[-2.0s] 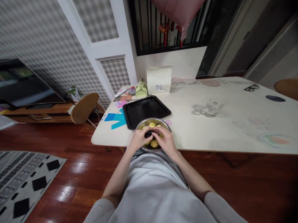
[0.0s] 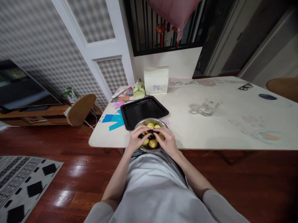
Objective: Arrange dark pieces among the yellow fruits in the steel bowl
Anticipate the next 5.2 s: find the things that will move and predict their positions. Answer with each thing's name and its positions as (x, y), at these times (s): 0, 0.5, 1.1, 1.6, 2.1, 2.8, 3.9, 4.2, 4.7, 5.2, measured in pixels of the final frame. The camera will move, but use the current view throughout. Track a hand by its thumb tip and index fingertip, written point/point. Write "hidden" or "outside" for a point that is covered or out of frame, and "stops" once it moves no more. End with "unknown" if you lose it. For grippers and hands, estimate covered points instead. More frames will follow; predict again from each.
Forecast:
left hand: (150, 134)/(151, 130) (150, 133)/(150, 130) (150, 133)/(150, 130) (150, 133)/(151, 130) (150, 133)/(150, 131) (150, 132)/(150, 131) (145, 130)/(147, 127) (142, 128)/(144, 126) stops
right hand: (155, 133)/(152, 131) (157, 135)/(152, 135) (158, 132)/(155, 132) (163, 132)/(159, 132) (156, 125)/(152, 124) (157, 124)/(152, 124) (155, 132)/(151, 130) (164, 130)/(160, 128) (159, 128)/(160, 130) (155, 127)/(158, 129)

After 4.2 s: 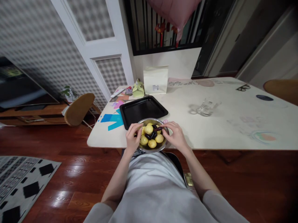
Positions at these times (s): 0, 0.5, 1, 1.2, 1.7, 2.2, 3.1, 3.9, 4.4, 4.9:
left hand: (141, 128)/(143, 126) (143, 129)/(145, 126) (142, 129)/(145, 126) (141, 129)/(145, 126) (140, 129)/(145, 126) (138, 128)/(143, 126) (141, 133)/(144, 131) (134, 129)/(139, 128) (131, 129)/(139, 130) (134, 131)/(142, 130)
right hand: (163, 130)/(159, 128) (158, 128)/(159, 130) (154, 127)/(157, 129) (156, 127)/(156, 129) (141, 142)/(141, 142) (148, 134)/(147, 134) (147, 133)/(146, 133) (143, 142)/(141, 141) (144, 143)/(138, 138) (145, 144)/(138, 141)

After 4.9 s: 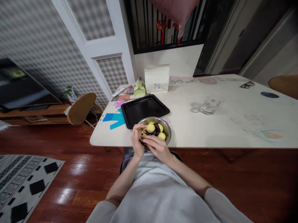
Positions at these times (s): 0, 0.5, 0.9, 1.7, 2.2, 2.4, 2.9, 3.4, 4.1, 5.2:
left hand: (136, 130)/(144, 129) (136, 129)/(144, 128) (144, 127)/(145, 127) (159, 137)/(158, 135) (159, 136)/(159, 136) (159, 137)/(159, 136) (147, 132)/(147, 131) (149, 134)/(150, 134) (141, 132)/(142, 129) (141, 123)/(145, 122)
right hand: (147, 143)/(140, 140) (147, 144)/(141, 143) (161, 130)/(159, 127) (163, 134)/(159, 133) (164, 134)/(159, 132) (163, 134)/(160, 132) (162, 131)/(158, 129) (160, 133)/(156, 131) (158, 132)/(155, 128) (152, 139)/(149, 141)

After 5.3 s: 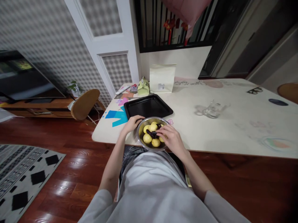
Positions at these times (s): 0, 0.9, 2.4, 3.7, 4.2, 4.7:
left hand: (142, 120)/(145, 119) (150, 133)/(149, 131) (150, 124)/(153, 123) (145, 122)/(147, 122) unknown
right hand: (157, 133)/(154, 133) (161, 133)/(160, 135) (162, 133)/(160, 135) (164, 132)/(162, 134) (168, 130)/(167, 132) (167, 130)/(165, 132)

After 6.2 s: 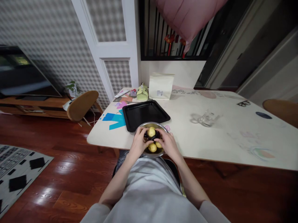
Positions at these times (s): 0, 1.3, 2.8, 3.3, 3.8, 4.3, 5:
steel bowl: (152, 139) (152, 139) (152, 139) (152, 139) (152, 139) (152, 139) (160, 113)
pile of yellow fruits: (152, 139) (152, 139) (152, 139) (152, 139) (152, 139) (151, 140) (159, 113)
bunch of dark oblong pieces: (152, 137) (138, 122) (137, 122) (137, 122) (135, 122) stops
left hand: (151, 141)/(150, 131) (137, 125)/(138, 124) (157, 132)/(157, 130) (134, 125)/(135, 125) (131, 124)/(133, 119) (144, 121)/(143, 114) (143, 117)/(142, 114)
right hand: (155, 138)/(154, 130) (140, 124)/(137, 121) (163, 147)/(162, 142) (145, 122)/(148, 120) (138, 120)/(139, 119) (161, 134)/(163, 136) (171, 109)/(171, 111)

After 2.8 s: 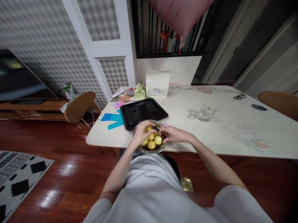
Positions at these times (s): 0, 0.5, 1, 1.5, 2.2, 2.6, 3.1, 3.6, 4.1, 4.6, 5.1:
steel bowl: (151, 137) (151, 137) (151, 137) (151, 136) (158, 110) (155, 106) (153, 105) (156, 101) (167, 98) (161, 132) (150, 139)
pile of yellow fruits: (151, 139) (151, 139) (151, 139) (150, 137) (157, 110) (156, 107) (152, 107) (154, 110) stops
left hand: (155, 129)/(155, 127) (133, 124)/(133, 123) (129, 122)/(131, 118) (143, 119)/(141, 112) (142, 116)/(140, 113) (160, 116)/(150, 104) (161, 119)/(147, 103) (160, 118)/(147, 104) (159, 118)/(150, 106) (142, 114)/(142, 109) (146, 132)/(149, 126)
right hand: (162, 143)/(160, 138) (143, 120)/(146, 118) (136, 119)/(137, 118) (159, 131)/(162, 133) (168, 105)/(168, 108) (164, 100)/(165, 99) (161, 102)/(163, 97) (165, 101)/(165, 94) (175, 96)/(175, 89) (173, 121)/(170, 120) (157, 124)/(154, 124)

